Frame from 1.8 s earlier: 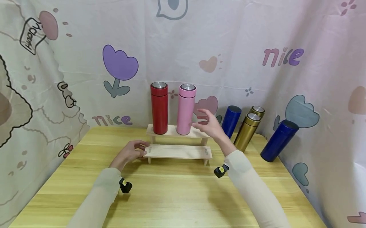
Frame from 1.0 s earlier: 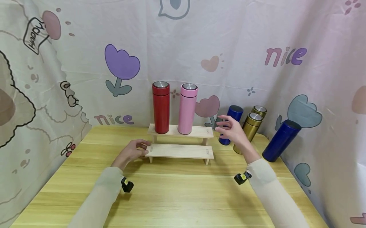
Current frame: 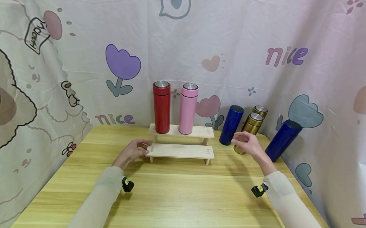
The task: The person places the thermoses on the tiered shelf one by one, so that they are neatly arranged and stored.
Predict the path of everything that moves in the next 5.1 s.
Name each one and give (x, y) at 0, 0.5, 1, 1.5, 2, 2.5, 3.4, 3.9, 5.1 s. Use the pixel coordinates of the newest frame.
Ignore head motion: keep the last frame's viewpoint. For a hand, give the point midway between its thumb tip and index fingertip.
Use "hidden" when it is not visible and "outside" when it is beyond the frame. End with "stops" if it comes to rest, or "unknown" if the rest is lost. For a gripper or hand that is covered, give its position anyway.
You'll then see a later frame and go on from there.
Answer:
right hand: (231, 138) (241, 141) (247, 143) (252, 144) (251, 143) (249, 143) (243, 143) stops

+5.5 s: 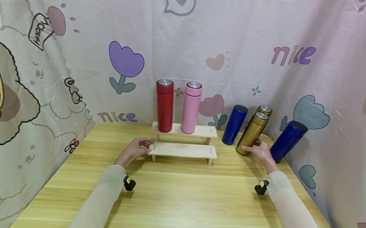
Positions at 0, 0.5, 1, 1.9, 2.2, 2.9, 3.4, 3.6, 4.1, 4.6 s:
gold thermos: (252, 133) (251, 131) (248, 129) (242, 122) (239, 119) (233, 111) (225, 108) (224, 108) (219, 108) (215, 109)
right hand: (245, 143) (243, 142) (242, 139) (234, 133) (232, 131) (226, 123) (219, 119) (218, 118) (214, 119) (211, 120)

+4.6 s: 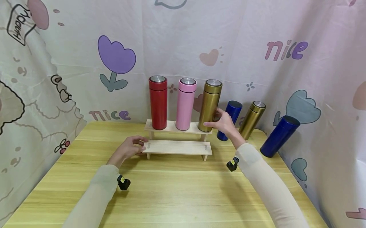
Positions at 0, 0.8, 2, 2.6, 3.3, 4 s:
right hand: (206, 117) (204, 117) (205, 118) (205, 117) (209, 118) (225, 127)

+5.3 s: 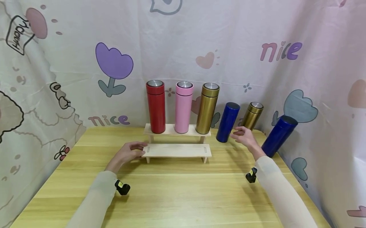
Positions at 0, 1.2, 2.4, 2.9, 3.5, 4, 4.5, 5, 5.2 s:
right hand: (230, 132) (226, 126) (225, 126) (225, 127) (226, 127) (226, 127) (226, 128) (224, 128) (222, 128)

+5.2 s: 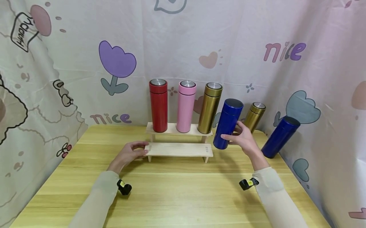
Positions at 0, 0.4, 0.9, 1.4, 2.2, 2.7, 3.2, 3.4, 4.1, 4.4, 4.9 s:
blue thermos: (228, 124) (224, 124) (216, 125) (208, 126) (195, 128) (185, 129) (179, 130) (177, 130) (170, 129) (166, 128) (162, 129)
right hand: (224, 127) (220, 128) (213, 129) (203, 130) (191, 133) (181, 134) (175, 133) (172, 133) (165, 133) (161, 133) (158, 133)

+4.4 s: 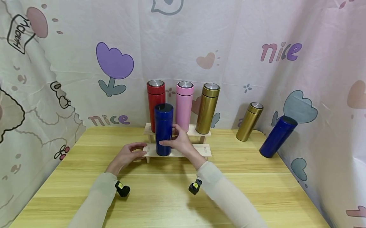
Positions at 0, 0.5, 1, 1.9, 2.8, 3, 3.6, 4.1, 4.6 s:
blue thermos: (164, 129) (160, 129) (158, 129) stops
right hand: (159, 134) (156, 134) (154, 134) (152, 134) (152, 135) (152, 135) (152, 135) (158, 137) (175, 137)

